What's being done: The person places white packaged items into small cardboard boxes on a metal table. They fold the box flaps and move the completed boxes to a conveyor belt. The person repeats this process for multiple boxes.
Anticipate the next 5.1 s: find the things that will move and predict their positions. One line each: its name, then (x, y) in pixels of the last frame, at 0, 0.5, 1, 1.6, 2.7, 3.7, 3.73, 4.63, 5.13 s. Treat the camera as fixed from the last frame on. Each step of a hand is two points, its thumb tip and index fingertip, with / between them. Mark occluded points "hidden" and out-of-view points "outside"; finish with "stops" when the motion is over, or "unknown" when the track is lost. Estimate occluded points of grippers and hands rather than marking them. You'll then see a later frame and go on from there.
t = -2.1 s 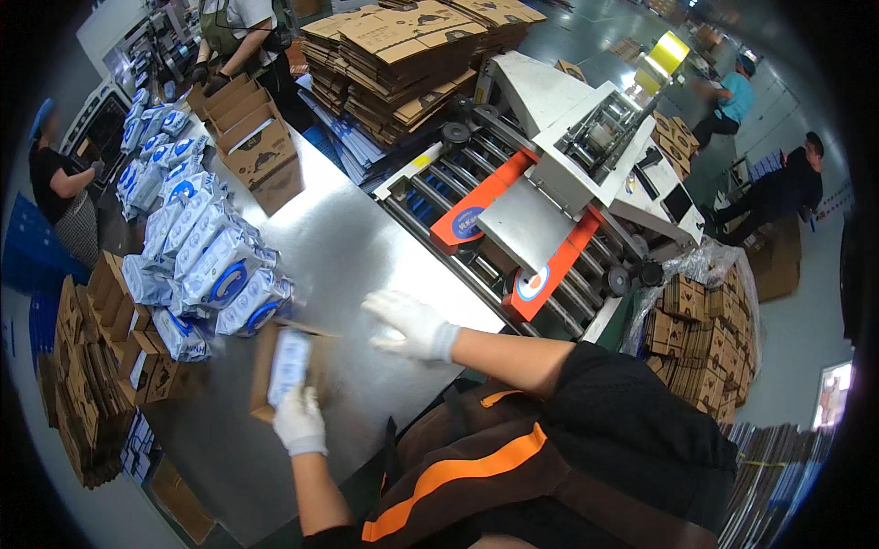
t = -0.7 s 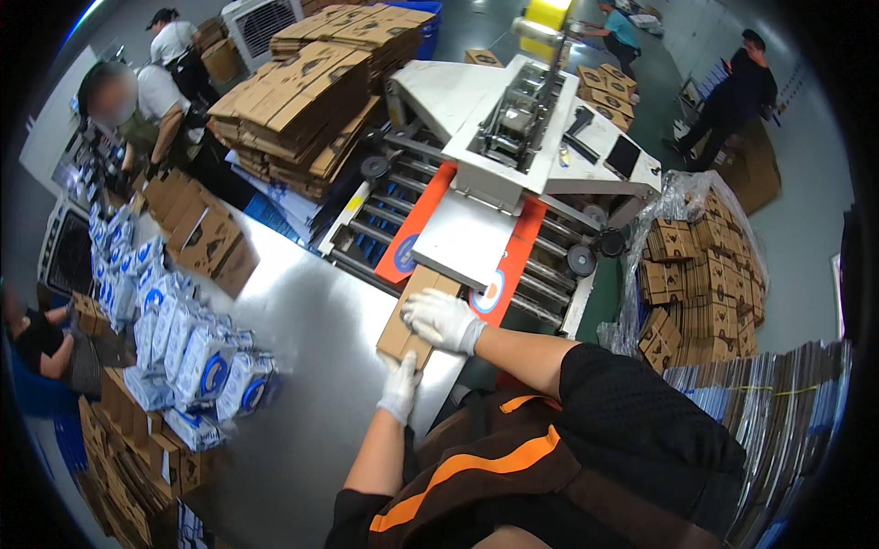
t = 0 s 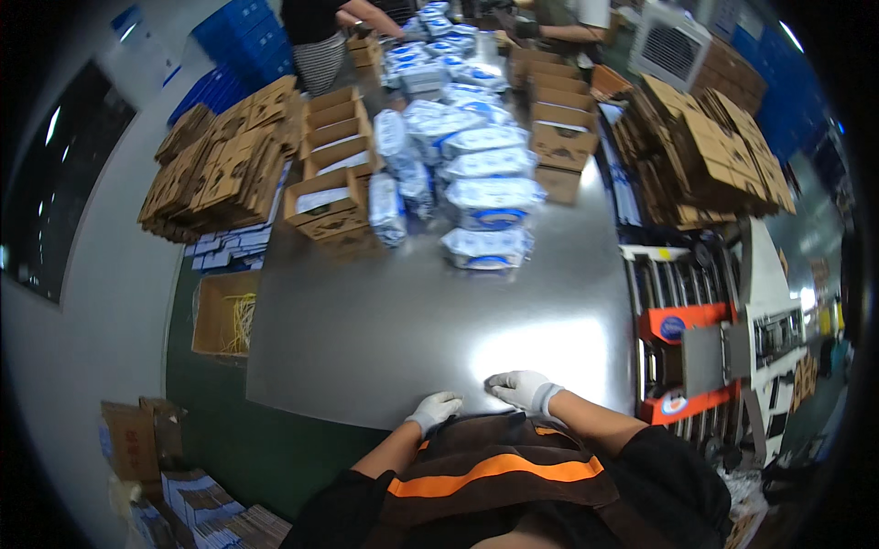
small cardboard box of wipes: (334, 121) (334, 121) (335, 126) (364, 286) (575, 355) (585, 352) (592, 356) hidden hidden
small cardboard box of wipes: (336, 140) (336, 140) (336, 140) (335, 319) (505, 336) (505, 336) (505, 336) (571, 355) (581, 352)
small cardboard box of wipes: (339, 165) (339, 165) (339, 165) (299, 342) (498, 344) stops
small cardboard box of wipes: (325, 205) (325, 205) (322, 190) (257, 336) (497, 327) stops
left hand: (461, 403)/(463, 398) (307, 267)/(303, 268) (324, 215)/(323, 238) (255, 339)/(281, 336) (542, 386)/(542, 400) (570, 350)/(541, 331) (573, 355)/(544, 335) (562, 388)/(558, 372) (562, 365)/(556, 352)
right hand: (492, 391)/(490, 387) (362, 146)/(355, 120) (328, 161)/(352, 134) (348, 337)/(369, 319) (615, 332)/(599, 335) (600, 353)/(610, 331) (602, 362)/(611, 342) (620, 370)/(622, 347) (590, 369)/(595, 374)

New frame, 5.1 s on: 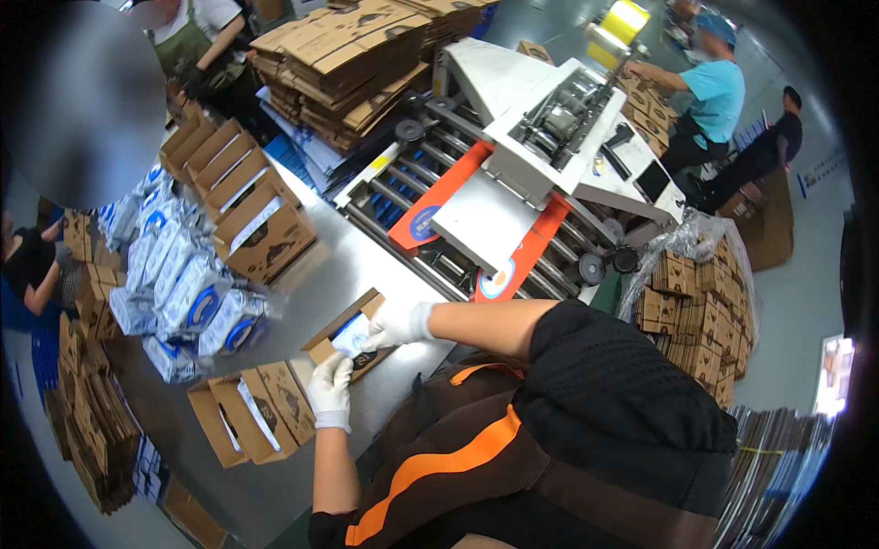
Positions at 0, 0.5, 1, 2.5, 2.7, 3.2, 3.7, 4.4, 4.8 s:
small cardboard box of wipes: (352, 338) (407, 317) (446, 263) hidden hidden hidden hidden hidden hidden
small cardboard box of wipes: (264, 409) (264, 409) (278, 404) (396, 323) (424, 293) hidden hidden hidden hidden
small cardboard box of wipes: (265, 235) (265, 235) (265, 235) (265, 235) (265, 235) (299, 247) (355, 305) (430, 306) hidden
left hand: (350, 360)/(337, 353) (391, 338)/(373, 329) (279, 401)/(247, 397) (377, 338)/(368, 331) (415, 303)/(405, 305) (313, 270)/(299, 269) (347, 342)/(322, 325) (403, 330)/(399, 320) (380, 302)/(368, 292)
right hand: (366, 347)/(383, 341) (414, 337)/(399, 306) (429, 347)/(422, 343) (397, 343)/(387, 310) (432, 295)/(423, 270) (415, 300)/(416, 277) (373, 304)/(379, 301) (420, 321)/(412, 295) (352, 240)/(345, 230)

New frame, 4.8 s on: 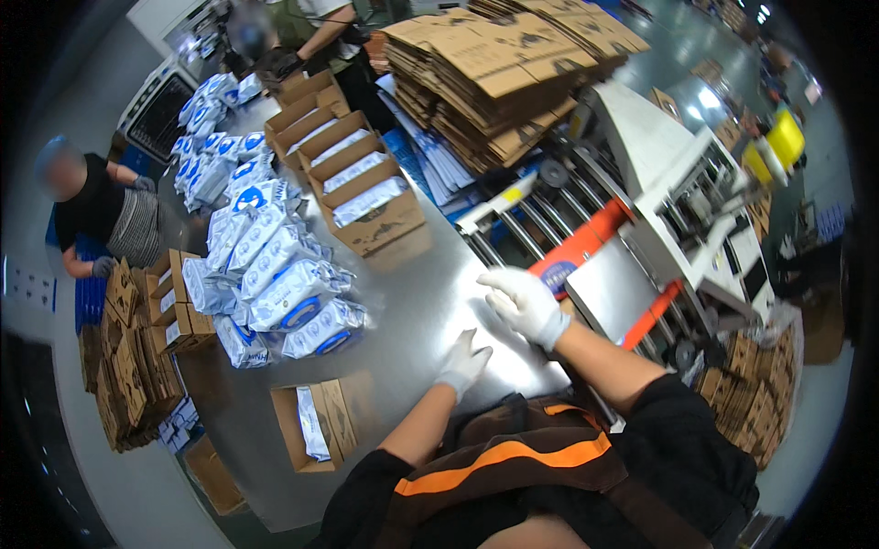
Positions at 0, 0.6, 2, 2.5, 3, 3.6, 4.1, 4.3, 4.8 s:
small cardboard box of wipes: (375, 210) (391, 236) (532, 371) (573, 330) hidden hidden hidden hidden hidden
small cardboard box of wipes: (354, 170) (370, 205) (446, 344) (447, 353) (465, 354) (578, 328) hidden hidden hidden
small cardboard box of wipes: (338, 144) (351, 164) (420, 311) (420, 311) (420, 311) (420, 311) (402, 307) (460, 325) (552, 353)
left hand: (488, 344)/(475, 329) (416, 358)/(390, 341) (505, 390)/(498, 386) (434, 388)/(394, 370) (446, 362)/(425, 344) (447, 345)/(400, 320) (405, 307)/(370, 298) (440, 345)/(413, 317) (524, 388)/(525, 351)
right hand: (489, 292)/(483, 279) (346, 190)/(370, 185) (532, 380)/(525, 356) (481, 348)/(496, 340) (477, 383)/(476, 346) (501, 315)/(503, 291) (389, 283)/(398, 266) (443, 352)/(448, 309) (534, 370)/(539, 337)

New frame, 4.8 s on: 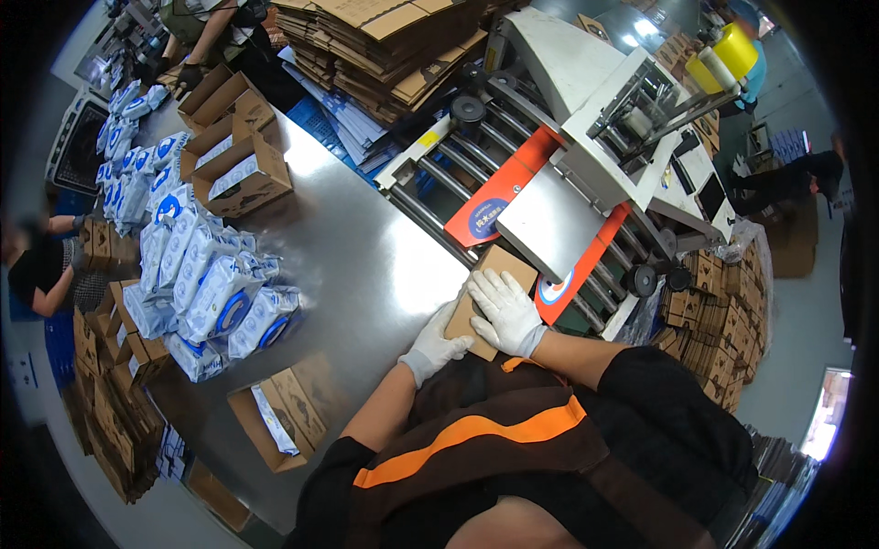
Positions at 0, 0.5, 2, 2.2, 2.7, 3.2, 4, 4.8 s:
small cardboard box of wipes: (490, 301) (460, 264) hidden hidden hidden hidden hidden hidden
small cardboard box of wipes: (242, 177) (242, 177) (399, 402) (391, 385) (446, 353) (507, 280) hidden hidden
small cardboard box of wipes: (218, 148) (218, 148) (218, 148) (218, 148) (218, 148) (218, 148) (400, 333) (503, 275)
left hand: (472, 339)/(466, 300) (359, 307)/(335, 292) (396, 418)/(357, 400) (411, 398)/(391, 381) (419, 363)/(389, 354) (410, 359)/(387, 352) (380, 342)/(361, 343) (321, 340)/(288, 343)
right hand: (478, 320)/(476, 283) (309, 184)/(295, 159) (435, 320)/(446, 323) (409, 380)/(422, 364) (448, 365)/(436, 331) (432, 328)/(436, 301) (374, 341)/(373, 313) (378, 299)/(374, 267)

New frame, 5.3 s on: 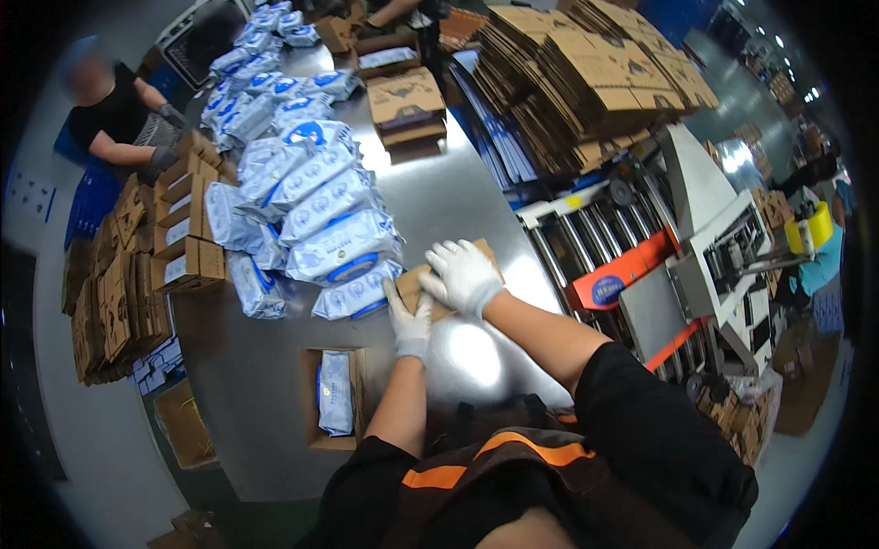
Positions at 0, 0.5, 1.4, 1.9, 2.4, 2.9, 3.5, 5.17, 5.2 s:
small cardboard box of wipes: (335, 395) (335, 395) (341, 400) (361, 414) (538, 385) (603, 350) hidden hidden hidden
small cardboard box of wipes: (446, 280) (570, 347) (612, 354) hidden hidden hidden hidden hidden hidden
small cardboard box of wipes: hidden hidden hidden hidden hidden hidden (157, 225) (538, 336) (540, 333)
small cardboard box of wipes: hidden hidden (209, 338) (209, 338) (209, 338) (209, 338) (214, 332) (326, 382) (326, 382)
left hand: (428, 293)/(389, 278) (542, 382)/(516, 348) (366, 424)/(362, 414) (354, 405)/(337, 391) (504, 388)/(474, 363) (532, 369)/(534, 362) (225, 346)/(242, 344) (539, 449)/(521, 430) (541, 433)/(524, 419)
right hand: (431, 281)/(441, 260) (557, 369)/(560, 330) (475, 372)/(472, 344) (376, 408)/(380, 391) (535, 394)/(536, 362) (532, 369)/(523, 360) (171, 224)/(166, 206) (545, 282)/(547, 281) (553, 282)/(553, 280)

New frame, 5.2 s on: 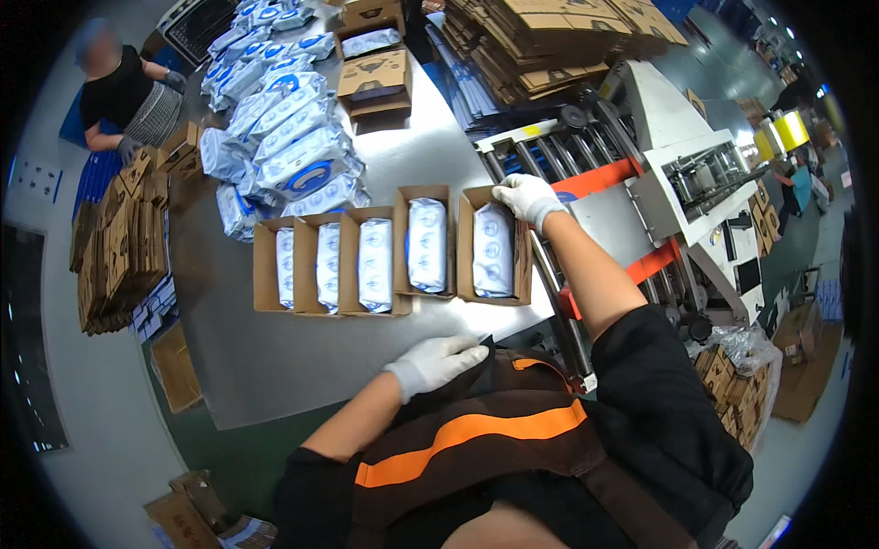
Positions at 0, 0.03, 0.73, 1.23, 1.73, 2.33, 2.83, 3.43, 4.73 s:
small cardboard box of wipes: (493, 247) (495, 245) (490, 258) (514, 275) (514, 273) hidden hidden hidden hidden
small cardboard box of wipes: (424, 243) (424, 243) (424, 243) (424, 243) (424, 243) (463, 240) (472, 228) (537, 259) hidden
small cardboard box of wipes: (375, 261) (375, 261) (375, 261) (375, 261) (375, 261) (375, 261) (375, 261) (375, 261) (501, 267)
left hand: (482, 353)/(472, 340) (485, 337)/(476, 330) (450, 281)/(442, 246) (490, 311)/(474, 275) (484, 287)/(458, 284) (477, 262)/(479, 233) (453, 251)/(442, 249) (515, 278)/(505, 270) (473, 286)/(456, 271)
right hand: (495, 192)/(501, 195) (503, 191)/(507, 194) (550, 261)/(518, 262) (516, 291)/(518, 293) (514, 286)/(519, 253) (550, 251)/(554, 222) (481, 233)/(500, 245) (532, 272)/(535, 237) (484, 293)/(489, 254)

